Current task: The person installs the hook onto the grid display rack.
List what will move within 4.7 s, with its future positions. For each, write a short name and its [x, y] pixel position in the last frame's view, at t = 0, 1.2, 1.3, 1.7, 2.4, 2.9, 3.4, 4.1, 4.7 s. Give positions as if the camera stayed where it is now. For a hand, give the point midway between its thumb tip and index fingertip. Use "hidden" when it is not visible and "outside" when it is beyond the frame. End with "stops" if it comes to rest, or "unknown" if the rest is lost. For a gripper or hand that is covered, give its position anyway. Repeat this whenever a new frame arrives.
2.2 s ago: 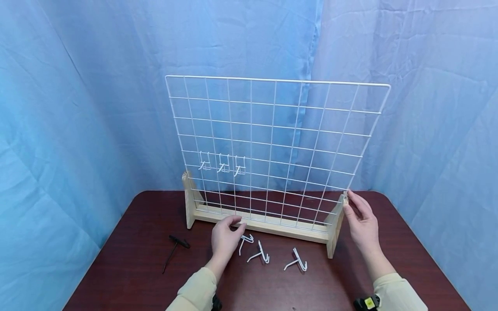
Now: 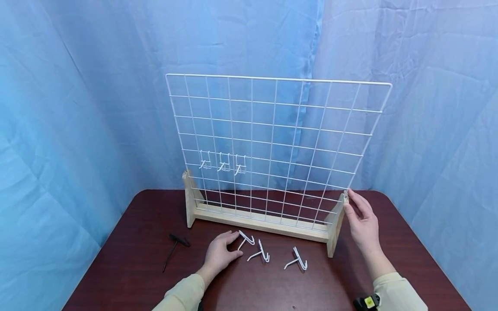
white wire display hook: [246, 238] [246, 241] [246, 242] [246, 245] [243, 245] [244, 243] [243, 229] [249, 211] [253, 200]
left hand: [245, 241] [244, 244] [243, 245] [242, 245] [242, 241] [243, 237] [242, 224] [248, 208] [252, 198]

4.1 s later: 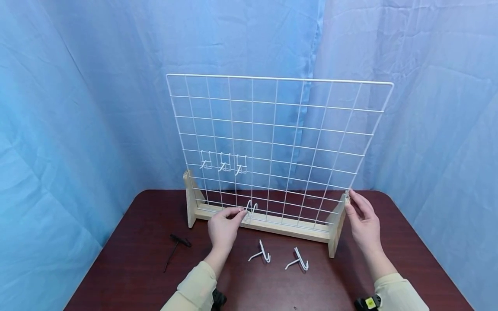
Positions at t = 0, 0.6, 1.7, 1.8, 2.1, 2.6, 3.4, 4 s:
white wire display hook: [250, 212] [254, 200] [260, 172] [260, 171] [261, 167] [261, 164] [261, 168] [261, 168]
left hand: [249, 209] [252, 198] [260, 172] [260, 170] [261, 166] [262, 163] [264, 169] [264, 179]

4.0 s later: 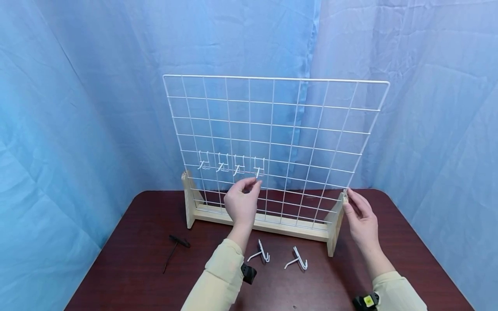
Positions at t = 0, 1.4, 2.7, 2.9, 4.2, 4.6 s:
left hand: [262, 178] [259, 222] [261, 247] [261, 248] [262, 254] [262, 255]

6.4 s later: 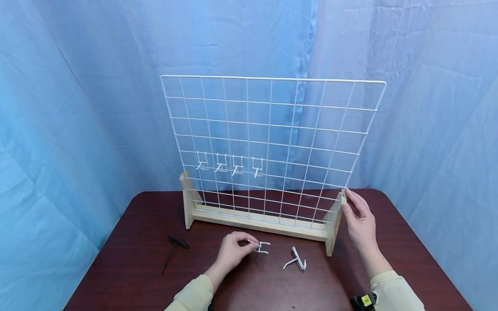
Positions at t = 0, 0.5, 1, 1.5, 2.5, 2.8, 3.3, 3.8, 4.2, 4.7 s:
white wire display hook: [261, 248] [264, 235] [267, 221] [270, 207] [277, 176] [276, 170] [276, 167] [275, 166] [275, 170] [273, 171]
left hand: [262, 242] [264, 230] [266, 218] [269, 204] [276, 174] [276, 169] [275, 166] [277, 166] [278, 171] [275, 181]

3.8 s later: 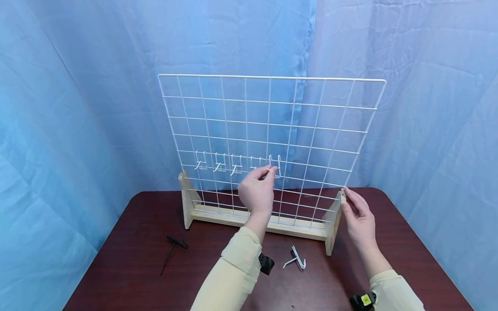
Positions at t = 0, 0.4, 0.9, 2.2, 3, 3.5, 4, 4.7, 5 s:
left hand: [276, 165] [277, 170] [274, 181] [283, 218] [291, 240] [295, 248] [295, 253] [293, 259] [293, 260]

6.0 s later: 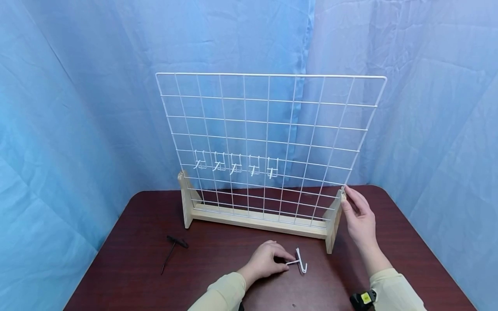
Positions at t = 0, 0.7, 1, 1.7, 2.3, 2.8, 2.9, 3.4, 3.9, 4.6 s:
white wire display hook: [299, 261] [299, 272] [299, 268] [291, 257] [291, 251] [291, 247] [292, 245] [291, 239] [289, 225] [289, 209]
left hand: [295, 261] [292, 263] [291, 260] [291, 247] [289, 241] [288, 237] [288, 235] [288, 227] [283, 216] [284, 201]

